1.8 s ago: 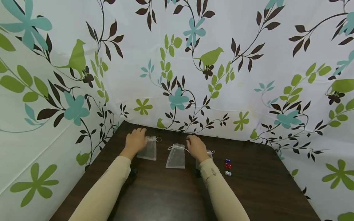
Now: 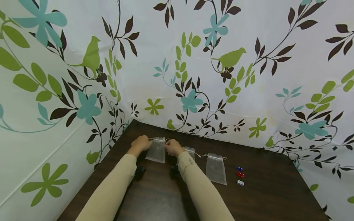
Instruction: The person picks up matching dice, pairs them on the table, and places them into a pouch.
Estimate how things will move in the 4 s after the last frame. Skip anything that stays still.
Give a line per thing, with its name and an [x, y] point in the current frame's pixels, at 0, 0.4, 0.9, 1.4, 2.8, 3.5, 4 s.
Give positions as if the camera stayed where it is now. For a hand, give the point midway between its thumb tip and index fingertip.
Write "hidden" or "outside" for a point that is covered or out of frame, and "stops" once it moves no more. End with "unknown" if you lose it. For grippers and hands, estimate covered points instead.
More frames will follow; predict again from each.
sheer white drawstring pouch: [157, 150] [156, 151] [156, 153] [157, 151] [160, 143] stops
left hand: [148, 145] [148, 148] [149, 149] [149, 147] [153, 140] stops
right hand: [162, 149] [162, 149] [161, 151] [161, 150] [163, 142] stops

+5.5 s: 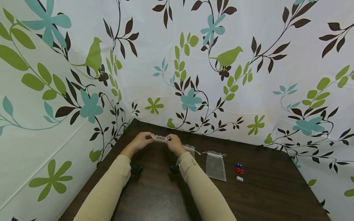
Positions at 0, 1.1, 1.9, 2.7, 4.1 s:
left hand: [152, 142] [150, 145] [149, 147] [145, 147] [154, 146]
right hand: [163, 142] [162, 146] [162, 150] stops

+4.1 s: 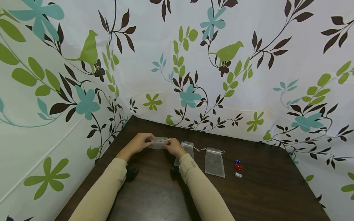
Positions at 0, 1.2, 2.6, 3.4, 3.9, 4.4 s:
right hand: [161, 148] [160, 149] [174, 144] [187, 145] [195, 147] [202, 150]

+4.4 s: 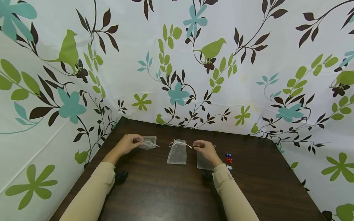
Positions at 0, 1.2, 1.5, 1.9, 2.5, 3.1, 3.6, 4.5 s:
right hand: [193, 147] [211, 153] [216, 155] [223, 157] [230, 161] [230, 165] [227, 167] [227, 167]

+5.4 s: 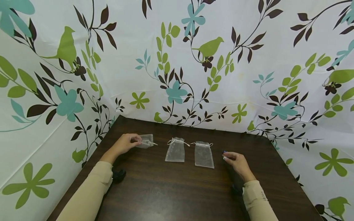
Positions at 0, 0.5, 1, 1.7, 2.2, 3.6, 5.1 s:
pair of white dice: [225, 158] [223, 156] [221, 155] [218, 152] [216, 153] [212, 152] [203, 149]
right hand: [224, 158] [222, 156] [219, 155] [216, 153] [215, 153] [211, 153] [201, 150]

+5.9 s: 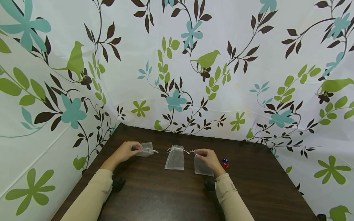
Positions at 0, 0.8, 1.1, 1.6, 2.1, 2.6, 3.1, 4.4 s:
pair of white dice: [197, 155] [194, 155] [193, 155] [191, 153] [189, 153] [187, 154] [185, 153] [179, 152]
right hand: [195, 156] [192, 156] [190, 156] [189, 155] [186, 155] [184, 155] [182, 155] [176, 153]

